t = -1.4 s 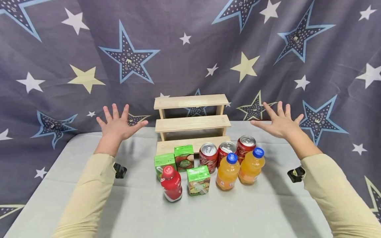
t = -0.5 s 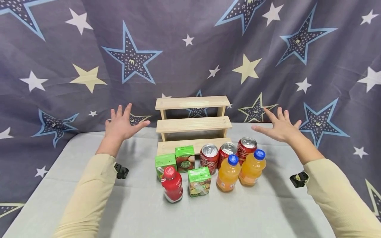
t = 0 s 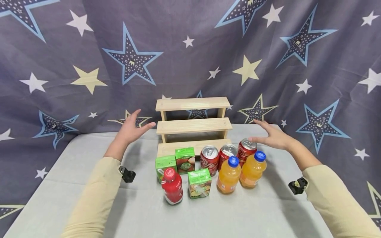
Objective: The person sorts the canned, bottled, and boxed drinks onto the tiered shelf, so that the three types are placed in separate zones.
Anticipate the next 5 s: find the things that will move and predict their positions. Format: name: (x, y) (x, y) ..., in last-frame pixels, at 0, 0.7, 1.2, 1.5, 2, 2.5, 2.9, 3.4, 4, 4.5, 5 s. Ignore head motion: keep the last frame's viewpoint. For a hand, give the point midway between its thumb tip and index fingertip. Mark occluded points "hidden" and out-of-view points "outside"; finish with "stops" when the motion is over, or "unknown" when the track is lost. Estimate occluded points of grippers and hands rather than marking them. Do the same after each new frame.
red cola can: (246, 151) (246, 151) (246, 151) (246, 150) (247, 149) (251, 145) (253, 135) (246, 120) (227, 105) (210, 98) (195, 96)
left hand: (143, 116) (156, 121) (160, 123) stops
right hand: (247, 129) (241, 142) (240, 145) (241, 145) (242, 143) (249, 135) (251, 124) (243, 108) (223, 92) (205, 85) (191, 83)

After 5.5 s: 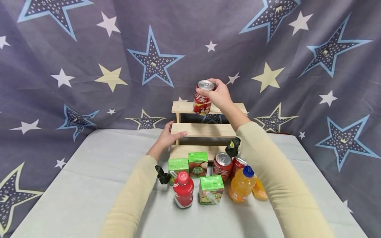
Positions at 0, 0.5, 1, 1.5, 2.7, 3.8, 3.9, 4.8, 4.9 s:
red cola can: (203, 98) (199, 97) (195, 96) (194, 96) (191, 95) stops

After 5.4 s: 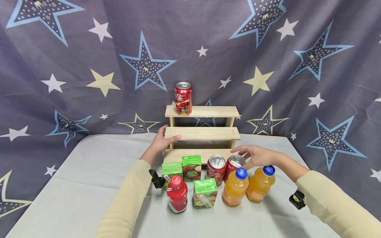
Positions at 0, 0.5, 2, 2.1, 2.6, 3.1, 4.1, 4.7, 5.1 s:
red cola can: (235, 166) (235, 166) (245, 152) (246, 148) (244, 139) (240, 128) (220, 109) (213, 104) (211, 105)
right hand: (232, 160) (229, 164) (242, 141) (243, 138) (242, 128) (237, 116) (217, 95) (209, 91) (207, 93)

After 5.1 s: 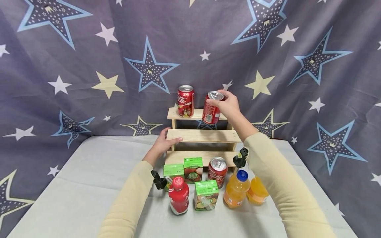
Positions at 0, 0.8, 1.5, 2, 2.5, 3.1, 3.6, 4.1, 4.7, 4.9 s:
red cola can: (213, 108) (208, 106) (208, 104) (207, 104) (207, 103) (205, 103) stops
right hand: (209, 95) (205, 93) (204, 91) (204, 90) (204, 95) (203, 94) (203, 94) (203, 95) (207, 99) (209, 103)

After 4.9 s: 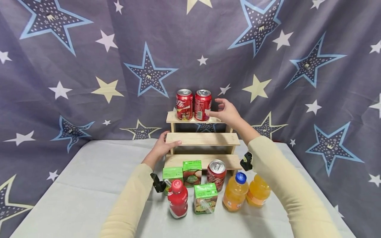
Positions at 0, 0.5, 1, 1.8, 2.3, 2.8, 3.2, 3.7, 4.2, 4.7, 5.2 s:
red cola can: (216, 175) (216, 175) (216, 175) (216, 175) (216, 175) (216, 175) (216, 174) (218, 172) (222, 164) (226, 160) (230, 152)
right hand: (207, 106) (212, 123) (213, 146) (211, 165) (211, 168) (210, 169) (209, 167) (213, 162) (218, 154) (223, 149) (228, 141)

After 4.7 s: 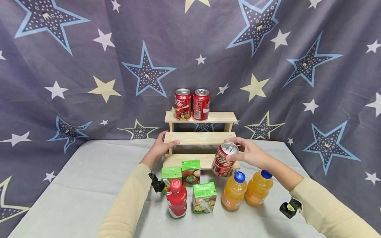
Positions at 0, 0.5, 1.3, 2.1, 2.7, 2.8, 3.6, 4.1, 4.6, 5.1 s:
red cola can: (225, 159) (228, 151) (231, 140) (229, 128) (227, 120) (226, 118) (224, 110) (223, 110) (222, 108) (221, 107)
right hand: (221, 149) (226, 140) (230, 129) (226, 117) (224, 108) (224, 106) (221, 98) (221, 98) (219, 96) (219, 95)

